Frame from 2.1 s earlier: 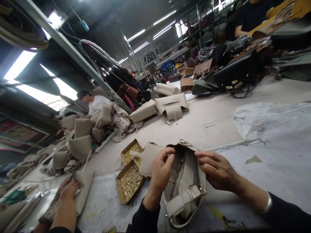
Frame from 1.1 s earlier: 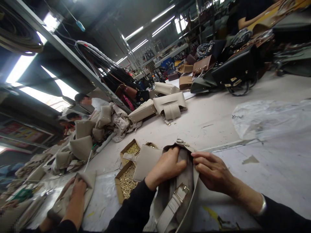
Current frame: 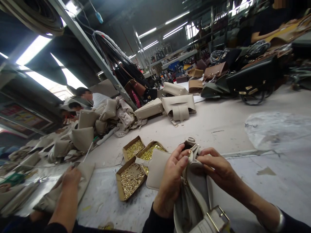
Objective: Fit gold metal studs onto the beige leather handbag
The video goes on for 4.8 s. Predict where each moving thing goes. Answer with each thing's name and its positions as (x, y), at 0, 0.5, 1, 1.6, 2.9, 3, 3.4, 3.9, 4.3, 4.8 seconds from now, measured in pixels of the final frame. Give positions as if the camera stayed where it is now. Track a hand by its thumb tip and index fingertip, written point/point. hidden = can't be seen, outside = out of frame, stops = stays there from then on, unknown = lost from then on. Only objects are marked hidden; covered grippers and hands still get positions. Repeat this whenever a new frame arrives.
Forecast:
beige leather handbag: (192, 191) (194, 194) (191, 196) (191, 198) (201, 205) (197, 203) (181, 196) (176, 195) (176, 196) (182, 192)
left hand: (187, 157)/(184, 146) (185, 158)/(173, 142) (186, 156)/(184, 149) (175, 170)/(177, 176) (191, 167)/(192, 167) (186, 168)/(188, 166) (168, 167)/(176, 165) (168, 170)/(174, 168) (168, 173)/(175, 170) (173, 163)/(179, 163)
right hand: (202, 164)/(195, 166) (196, 167)/(195, 164) (198, 165)/(191, 169) (199, 159)/(180, 157) (197, 169)/(190, 158) (198, 168)/(190, 156) (187, 147)/(180, 147) unknown

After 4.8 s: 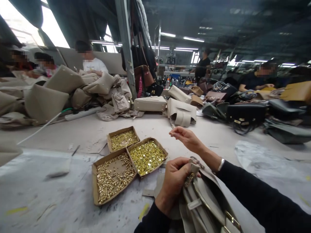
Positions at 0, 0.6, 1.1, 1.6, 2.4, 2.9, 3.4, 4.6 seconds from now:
beige leather handbag: (204, 201) (210, 211) (209, 211) (209, 210) (210, 210) (212, 209) (213, 212) (220, 224)
small gold metal stud: (171, 134) (198, 164) hidden hidden hidden hidden hidden hidden
left hand: (196, 164)/(198, 166) (199, 167)/(202, 168) (197, 166)/(199, 168) (198, 167)/(201, 165) (197, 167)/(201, 166) (197, 169)/(203, 169) (197, 170)/(204, 167) (200, 172)/(209, 166)
right hand: (172, 135)/(171, 138) (206, 171)/(205, 176) (200, 166)/(201, 173) (201, 165)/(201, 172) (202, 166)/(201, 172) (203, 169)/(196, 162) (206, 168)/(199, 167) (220, 186)/(220, 191)

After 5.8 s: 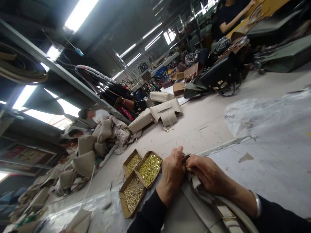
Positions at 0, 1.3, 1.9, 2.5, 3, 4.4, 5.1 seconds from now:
beige leather handbag: (199, 207) (203, 225) (204, 215) (198, 215) stops
left hand: (180, 160)/(183, 150) (176, 160)/(180, 155) (180, 160)/(182, 160) (180, 161)/(183, 161) (181, 162)/(184, 161) stops
right hand: (192, 168)/(191, 173) (181, 177)/(180, 181) (186, 170)/(185, 173) (186, 168)/(183, 171) (188, 168)/(184, 171) (188, 167)/(191, 172) (189, 167)/(193, 173)

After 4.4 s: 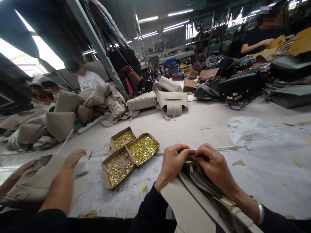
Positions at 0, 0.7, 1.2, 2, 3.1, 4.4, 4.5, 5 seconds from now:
beige leather handbag: (200, 199) (200, 199) (201, 198) (202, 201) (206, 197) stops
left hand: (190, 151)/(192, 151) (189, 151)/(191, 151) (190, 150)/(192, 151) (191, 158)/(189, 146) (191, 152)/(188, 145) (186, 157)/(190, 151) stops
right hand: (195, 156)/(199, 160) (196, 156)/(200, 162) (197, 155)/(200, 161) (196, 151)/(193, 148) (198, 158)/(192, 148) (193, 157)/(188, 149) stops

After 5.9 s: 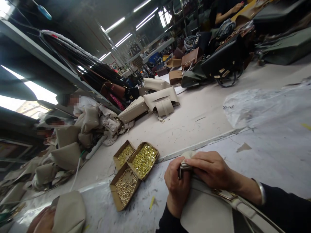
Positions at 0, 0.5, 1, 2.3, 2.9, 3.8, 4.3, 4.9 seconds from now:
beige leather handbag: (209, 204) (199, 190) (192, 178) (184, 183) (183, 183) (183, 187) (185, 186) (187, 186)
left hand: (182, 167)/(183, 161) (184, 165)/(184, 160) (184, 164)/(183, 158) (172, 149)/(176, 143) (171, 156)/(176, 144) (174, 159)/(175, 146) (173, 161)/(176, 147) (170, 153)/(171, 147)
right hand: (195, 165)/(184, 163) (197, 166)/(187, 163) (192, 161)/(183, 153) (177, 149)/(170, 144) stops

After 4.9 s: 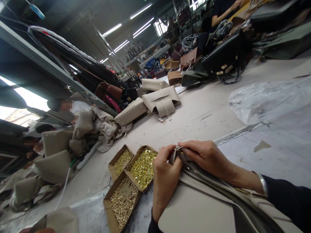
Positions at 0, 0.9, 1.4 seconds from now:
beige leather handbag: (204, 199) (201, 198) (198, 197)

